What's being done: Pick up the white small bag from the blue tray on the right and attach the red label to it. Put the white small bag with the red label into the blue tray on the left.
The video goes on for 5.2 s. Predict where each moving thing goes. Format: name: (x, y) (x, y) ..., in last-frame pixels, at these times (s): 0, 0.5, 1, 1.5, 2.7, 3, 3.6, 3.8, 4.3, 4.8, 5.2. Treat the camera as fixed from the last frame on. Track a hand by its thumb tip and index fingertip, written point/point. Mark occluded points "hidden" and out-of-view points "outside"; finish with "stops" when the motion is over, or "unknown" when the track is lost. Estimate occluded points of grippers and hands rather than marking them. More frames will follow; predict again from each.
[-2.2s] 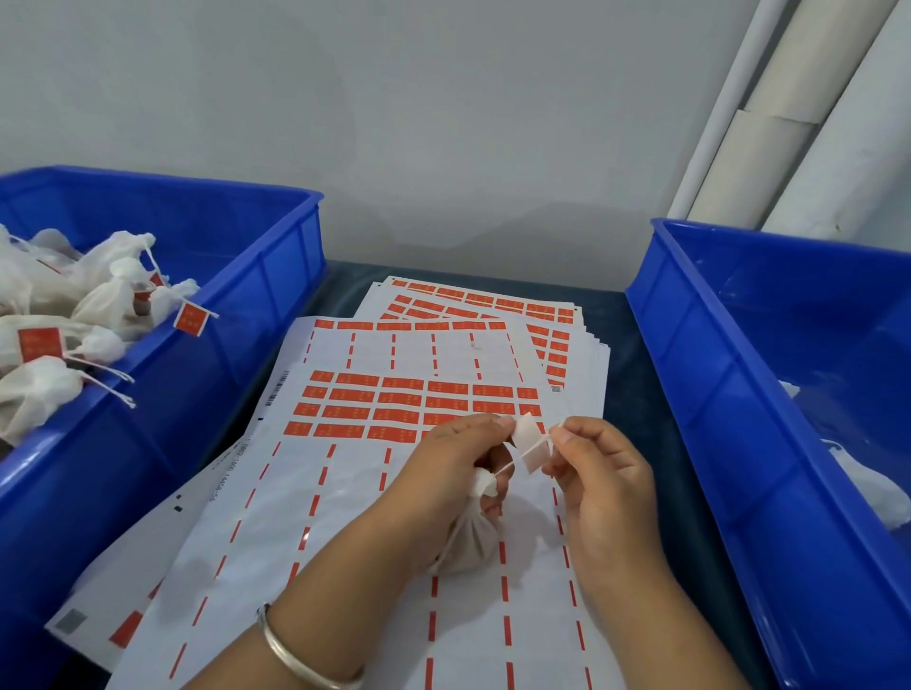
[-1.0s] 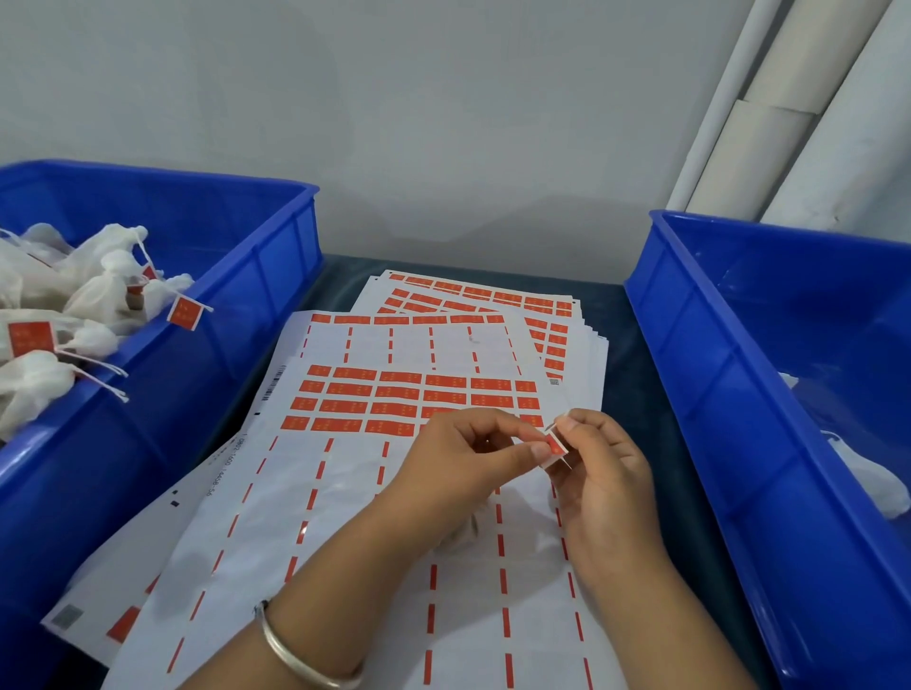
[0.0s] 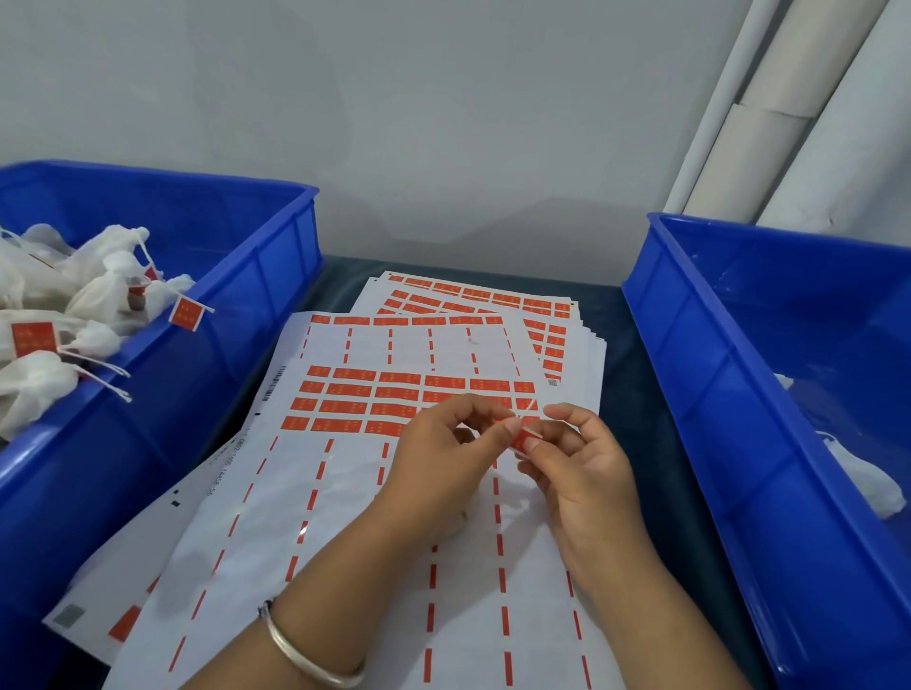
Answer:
small white drawstring bag: (455, 524) (457, 528) (474, 514) (443, 417) hidden hidden hidden hidden hidden hidden hidden
red label: (524, 440) (527, 439) (549, 432) (463, 394) hidden hidden hidden hidden hidden hidden hidden
small white drawstring bag: (865, 479) (865, 479) (865, 479) (865, 479) (865, 479) (865, 479) (865, 479) (865, 479) (850, 489) (855, 449) (770, 311)
left hand: (522, 410)/(517, 412) (521, 422)/(520, 433) (535, 453)/(527, 464) (460, 371)/(456, 372) outside (95, 230)/(93, 206) (469, 555)/(446, 485) (469, 554)/(446, 481) (472, 548)/(446, 473) (471, 552)/(440, 475) (475, 552)/(451, 480)
right hand: (517, 422)/(538, 402) (513, 431)/(535, 407) (542, 434)/(551, 411) (505, 440)/(515, 421) (479, 474)/(459, 470) (424, 520)/(426, 482) outside (906, 509)/(896, 472) (865, 491)/(867, 492) (873, 420)/(867, 439) (786, 239)/(801, 252)

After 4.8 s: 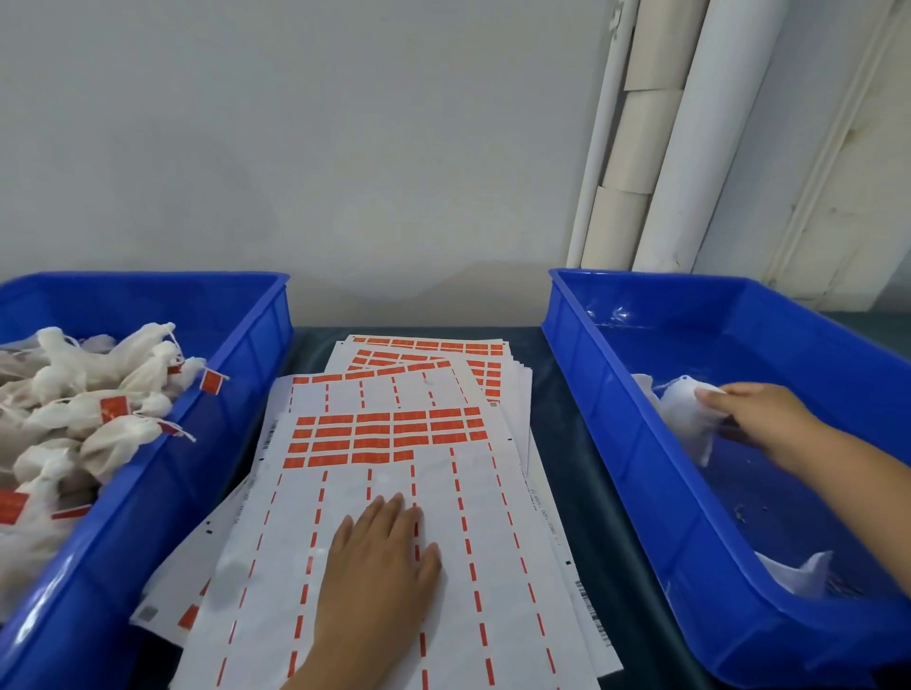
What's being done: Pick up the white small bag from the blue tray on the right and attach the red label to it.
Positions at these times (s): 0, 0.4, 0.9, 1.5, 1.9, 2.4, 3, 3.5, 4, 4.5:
small white drawstring bag: (690, 415) (594, 331) (437, 413) (446, 458) (455, 482) (462, 491) (439, 491) (435, 478) (446, 450) (466, 436)
left hand: (443, 529)/(414, 481) (447, 530)/(423, 485) (418, 401)/(406, 381) (429, 428)/(433, 430) (431, 437)/(428, 439) (411, 431)/(409, 423) (397, 425)/(392, 414) (363, 409)/(361, 405) (390, 413)/(384, 416) (444, 452)/(449, 448)
right hand: (695, 394)/(697, 408) (593, 290)/(602, 297) (448, 378)/(449, 382) (454, 426)/(451, 420) (441, 434)/(422, 437) (452, 427)/(421, 452) (424, 446)/(412, 445) (404, 473)/(397, 474) (450, 430)/(426, 414) (452, 424)/(450, 418)

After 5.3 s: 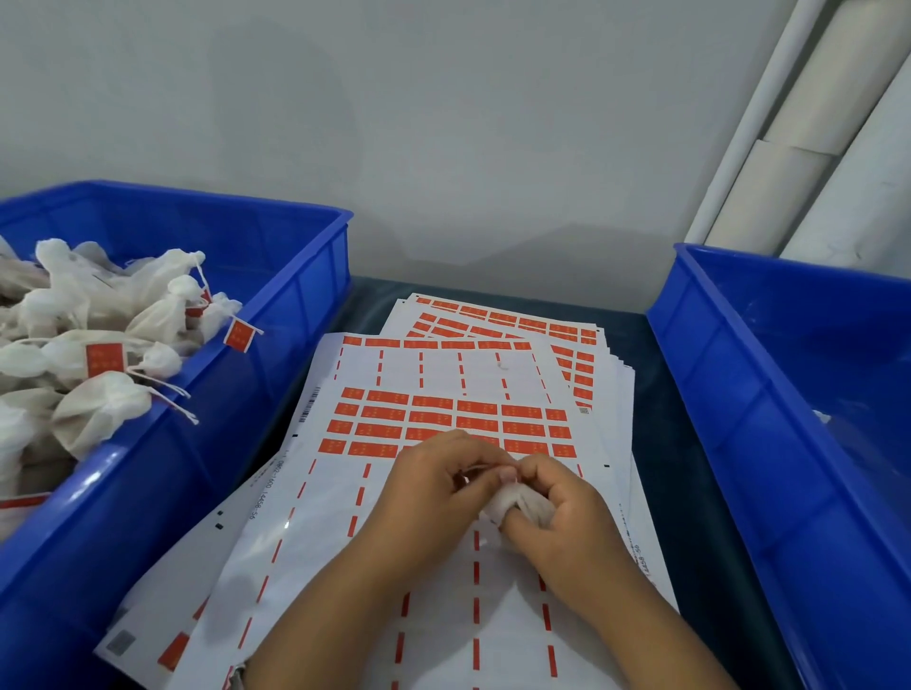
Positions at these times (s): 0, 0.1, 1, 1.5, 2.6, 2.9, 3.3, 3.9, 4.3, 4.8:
small white drawstring bag: (521, 505) (522, 502) (538, 478) (536, 486) (538, 486) (541, 485) (531, 500) (514, 528) (491, 546) (515, 545)
left hand: (518, 466)/(530, 466) (516, 462)/(527, 469) (497, 438)/(498, 446) (516, 458)/(533, 476) (515, 454)/(522, 471) (503, 443)/(495, 457) (488, 436)/(478, 448) (443, 409)/(437, 424) (486, 433)/(478, 429) (494, 459)/(455, 402)
right hand: (487, 489)/(490, 483) (490, 490)/(500, 484) (517, 453)/(521, 437) (516, 459)/(511, 454) (527, 458)/(523, 447) (521, 456)/(523, 451) (506, 476)/(522, 442) (480, 512)/(473, 443) (526, 448)/(469, 463) (525, 466)/(501, 457)

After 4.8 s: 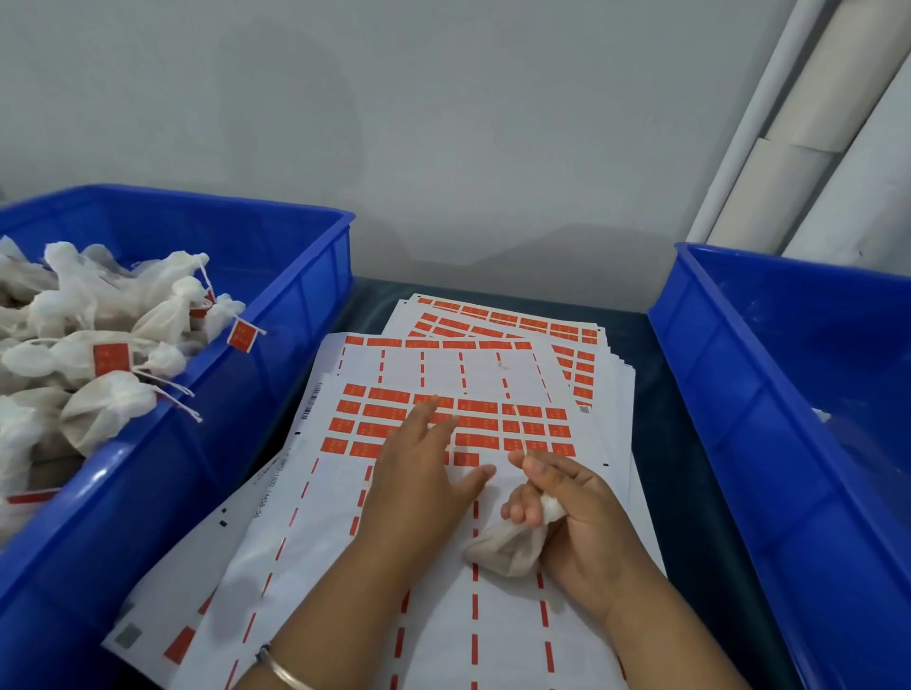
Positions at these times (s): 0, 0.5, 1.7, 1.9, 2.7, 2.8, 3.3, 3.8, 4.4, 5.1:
small white drawstring bag: (512, 541) (508, 546) (508, 542) (509, 541) (472, 518) (471, 520) (481, 518) (478, 524) (481, 531) (481, 538)
red label: (465, 460) (465, 460) hidden hidden (445, 413) (454, 406) (504, 431) (496, 419) (501, 442) (514, 465)
left hand: (494, 457)/(456, 401) (492, 466)/(467, 419) (472, 449)/(464, 439) (467, 442)/(458, 440) (439, 399)/(443, 411) (450, 393)/(453, 405) (471, 402)/(485, 407) (465, 397)/(490, 414) (475, 412)/(493, 426) (492, 424)/(499, 434)
right hand: (523, 463)/(500, 454) (517, 465)/(497, 462) (515, 467)/(498, 464) (515, 468)/(502, 459) (517, 464)/(501, 461) (515, 462)/(496, 457) (509, 461)/(485, 439) (499, 478)/(478, 476) (527, 463)/(511, 447) (528, 447)/(528, 436)

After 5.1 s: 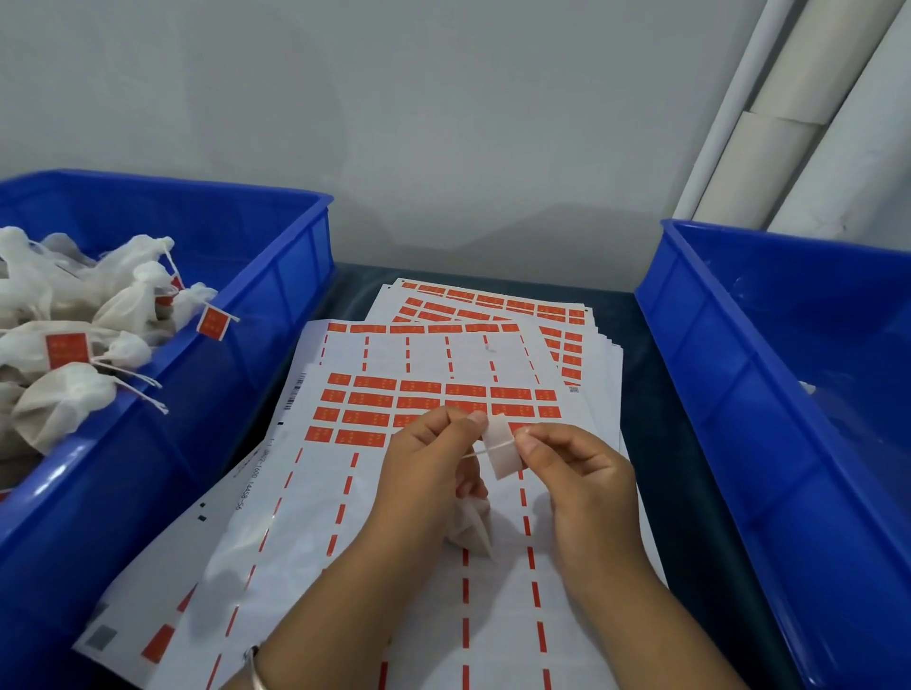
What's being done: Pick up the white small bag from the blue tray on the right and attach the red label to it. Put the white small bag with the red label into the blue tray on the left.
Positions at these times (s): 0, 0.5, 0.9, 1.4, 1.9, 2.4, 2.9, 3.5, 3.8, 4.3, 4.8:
small white drawstring bag: (470, 522) (472, 521) (474, 526) (481, 540) (478, 541) (471, 532) (463, 524) (471, 544) (511, 489) (459, 431) (440, 380)
red label: (501, 447) (506, 446) (520, 450) (531, 454) (525, 450) (517, 452) (507, 439) (549, 425) (543, 424) (474, 412) hidden
left hand: (478, 407)/(486, 417) (492, 405)/(499, 424) (518, 426)/(530, 443) (535, 449)/(543, 451) (525, 438)/(539, 456) (524, 438)/(524, 430) (497, 421)/(497, 424) (535, 444)/(521, 437) (545, 484)/(536, 455) (448, 404)/(450, 407) (426, 330)/(430, 328)
right hand: (516, 429)/(515, 417) (521, 425)/(518, 413) (531, 423)/(525, 414) (535, 425)/(527, 417) (533, 423)/(524, 415) (526, 430)/(514, 407) (510, 439)/(530, 393) (550, 413)/(570, 389) (548, 415)/(557, 393) (517, 422)/(525, 403) (494, 447)/(493, 434)

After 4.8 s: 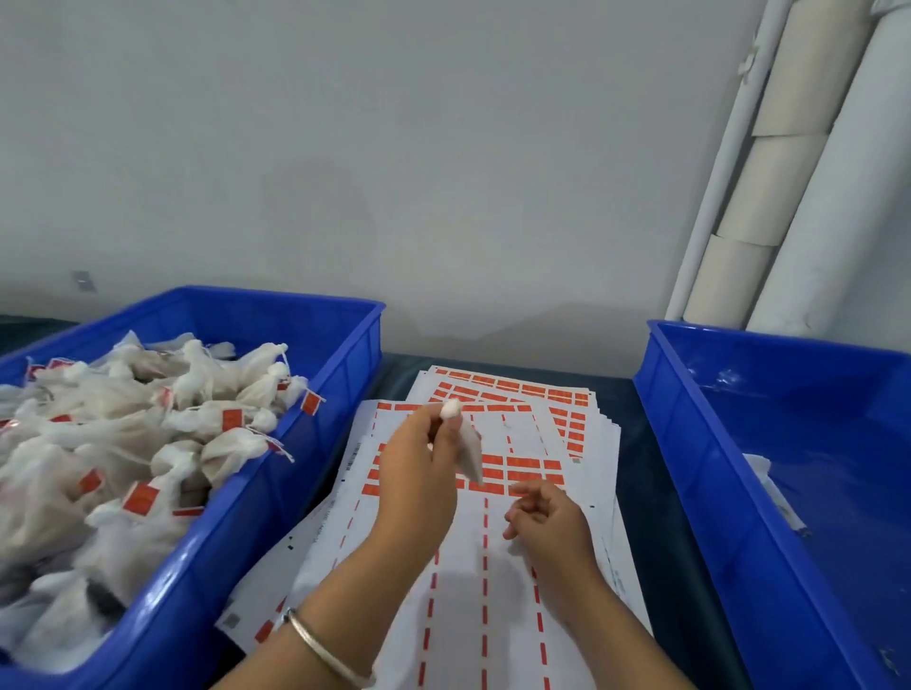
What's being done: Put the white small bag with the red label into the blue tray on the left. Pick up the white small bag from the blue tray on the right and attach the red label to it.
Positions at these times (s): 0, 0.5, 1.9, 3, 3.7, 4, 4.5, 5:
small white drawstring bag: (465, 444) (246, 299) hidden hidden hidden hidden hidden hidden
small white drawstring bag: hidden hidden outside outside (659, 412) (518, 450) (502, 497) (506, 510)
left hand: (457, 409)/(459, 408) (218, 252)/(228, 292) (400, 389)/(396, 382) (529, 587)/(510, 530) (538, 553)/(525, 523) (508, 529)/(513, 527) (508, 499)/(494, 453) (490, 498)/(487, 496)
right hand: (507, 503)/(506, 492) (504, 508)/(498, 499) (723, 434)/(712, 430) outside (669, 362)/(666, 362) (541, 407)/(542, 420) (512, 466)/(508, 467) (522, 482)/(512, 484)

